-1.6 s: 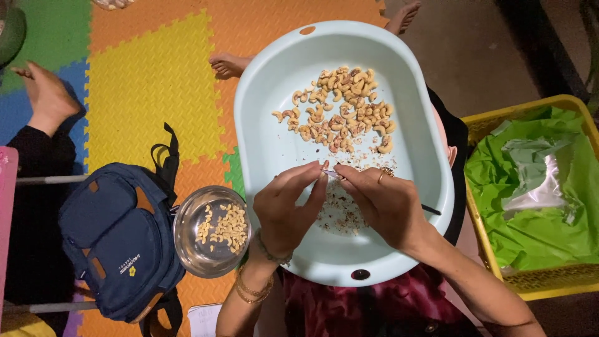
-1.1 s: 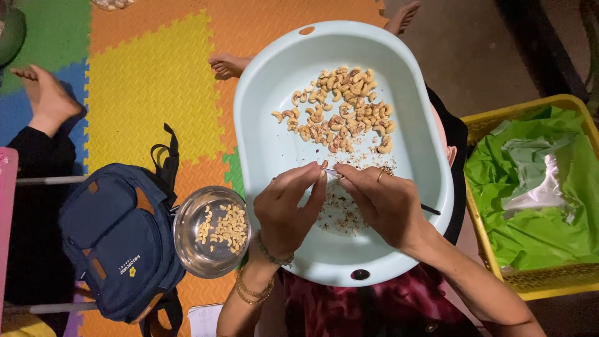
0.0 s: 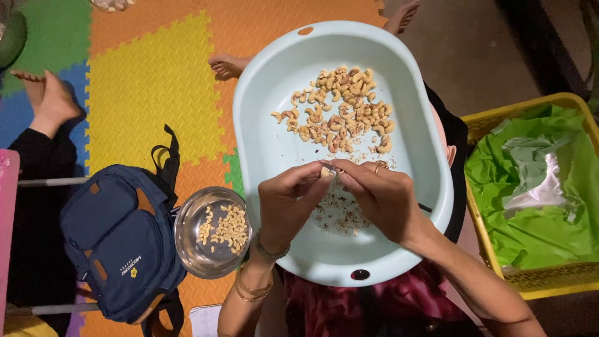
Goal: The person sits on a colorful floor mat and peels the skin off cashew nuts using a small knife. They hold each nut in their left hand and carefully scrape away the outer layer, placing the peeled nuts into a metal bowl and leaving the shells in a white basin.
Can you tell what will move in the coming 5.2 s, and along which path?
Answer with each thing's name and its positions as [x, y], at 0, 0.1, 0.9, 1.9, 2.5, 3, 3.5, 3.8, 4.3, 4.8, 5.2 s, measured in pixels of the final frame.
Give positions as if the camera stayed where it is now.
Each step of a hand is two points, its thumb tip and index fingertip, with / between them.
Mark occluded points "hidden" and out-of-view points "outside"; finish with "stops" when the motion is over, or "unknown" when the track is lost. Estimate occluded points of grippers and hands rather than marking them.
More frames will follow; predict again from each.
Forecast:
small black-handled knife: [334, 168] [334, 172] [334, 175] [333, 176] [333, 179] [338, 167] [333, 177] [336, 168] [335, 175] [360, 169] [362, 170]
pale cashew nut: [327, 172] [325, 168] [325, 167] [324, 168] [323, 169] [332, 176] [327, 170] [333, 178] [328, 171] [335, 174] [340, 174]
left hand: [326, 181]/[323, 166] [328, 177]/[325, 162] [331, 180]/[324, 166] [326, 181]/[322, 168] [330, 185]/[324, 169] [337, 191]/[329, 179] [330, 186]/[324, 174] [337, 187]/[331, 177] [330, 185]/[323, 172] [330, 184]/[326, 173] [335, 183]/[336, 171]
right hand: [344, 174]/[331, 161] [343, 179]/[332, 165] [343, 180]/[335, 169] [345, 182]/[335, 170] [343, 184]/[335, 176] [345, 173]/[338, 164] [342, 184]/[335, 175] [346, 175]/[337, 167] [345, 182]/[335, 170] [342, 173]/[341, 155] [347, 180]/[344, 175]

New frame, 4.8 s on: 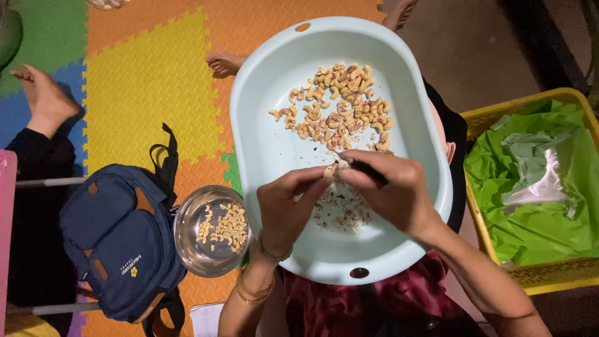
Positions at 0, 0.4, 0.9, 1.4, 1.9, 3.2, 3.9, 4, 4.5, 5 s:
small black-handled knife: [358, 166] [360, 166] [363, 171] [369, 156] [344, 168] [342, 150] [335, 170] [335, 170] [335, 168] [341, 160]
pale cashew nut: [332, 170] [337, 170] [340, 176] [331, 167] [334, 163] [326, 172] [322, 163] stops
left hand: [328, 181]/[324, 169] [332, 180]/[333, 168] [333, 182]/[341, 171] [333, 181]/[332, 163] [336, 177]/[331, 158] [327, 183]/[323, 174] [325, 177]/[320, 159] [325, 177]/[320, 160] stops
right hand: [340, 169]/[339, 152] [345, 176]/[341, 172] [351, 178]/[346, 175] [362, 159]/[351, 155] [350, 172]/[338, 166] [347, 155]/[343, 151] [343, 172]/[334, 168] [343, 172]/[334, 167] [343, 172]/[337, 166] [349, 163]/[339, 162]

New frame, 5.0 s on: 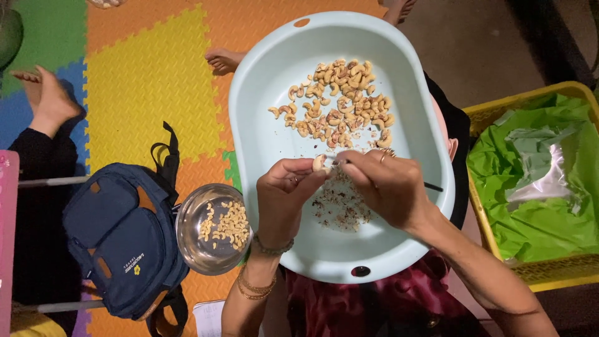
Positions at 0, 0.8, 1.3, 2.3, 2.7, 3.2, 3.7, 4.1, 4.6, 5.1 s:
small black-handled knife: [338, 159] [335, 166] [339, 167] [337, 165] [342, 149] [334, 166] [340, 153] [359, 161] [359, 167] [336, 164]
pale cashew nut: [318, 163] [320, 161] [322, 162] [323, 162] [323, 169] [320, 163] [320, 169] [327, 167] [322, 166] [312, 152]
left hand: [324, 176]/[316, 163] [325, 175]/[316, 163] [321, 175]/[318, 161] [323, 175]/[319, 161] [328, 185]/[320, 170] [326, 176]/[316, 162] [324, 183]/[317, 168] [328, 177]/[323, 165] [319, 171]/[319, 155] [308, 158]/[308, 146]
right hand: [347, 162]/[337, 161] [341, 170]/[337, 164] [346, 169]/[336, 168] [342, 169]/[337, 162] [350, 153]/[345, 148] [342, 169]/[335, 167] [348, 158]/[343, 153] [336, 167]/[332, 159] [338, 170]/[332, 167] [346, 170]/[336, 162]

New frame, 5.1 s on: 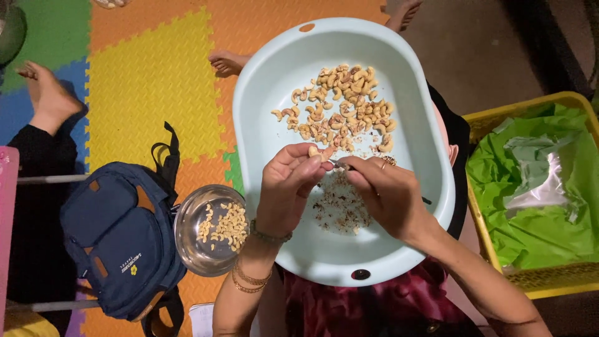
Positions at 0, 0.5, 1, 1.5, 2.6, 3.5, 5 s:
small black-handled knife: [341, 165] [341, 164] [339, 163] [342, 162] [350, 168] [339, 176] [422, 148]
pale cashew nut: [316, 154] [318, 155] [315, 157] [317, 159] [318, 168] [325, 165] hidden
left hand: [313, 159]/[312, 148] [319, 159]/[314, 151] [321, 162]/[309, 154] [322, 167]/[310, 154] [317, 181]/[318, 154] [317, 178]/[325, 155] [218, 205]/[209, 197]
right hand: [351, 171]/[341, 163] [352, 171]/[343, 163] [348, 170]/[343, 161] [351, 164]/[338, 163] [353, 174]/[339, 160] [353, 181]/[335, 170] [418, 156]/[409, 141]

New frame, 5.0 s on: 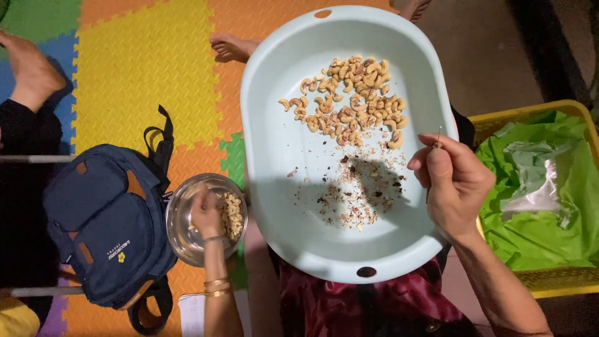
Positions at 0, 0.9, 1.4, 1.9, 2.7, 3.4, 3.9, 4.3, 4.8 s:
small black-handled knife: [437, 146] [434, 137] [379, 150] [384, 163] [348, 181] [350, 174] [354, 175] [353, 178] [351, 170]
cashew nut with brown skin: hidden hidden [355, 155] [357, 170] [336, 172] stops
left hand: [213, 195]/[203, 186] [349, 106]/[351, 91] [351, 162]/[356, 143] [349, 181]/[356, 158] [332, 188]/[339, 160] [334, 186]/[340, 159] stops
right hand: [433, 153]/[423, 137] [436, 143]/[422, 132] [366, 168]/[367, 146] [370, 168]/[369, 159] [363, 191]/[348, 176] [364, 180]/[351, 167] [367, 181]/[352, 170] [364, 181]/[347, 173] [360, 175]/[350, 165]

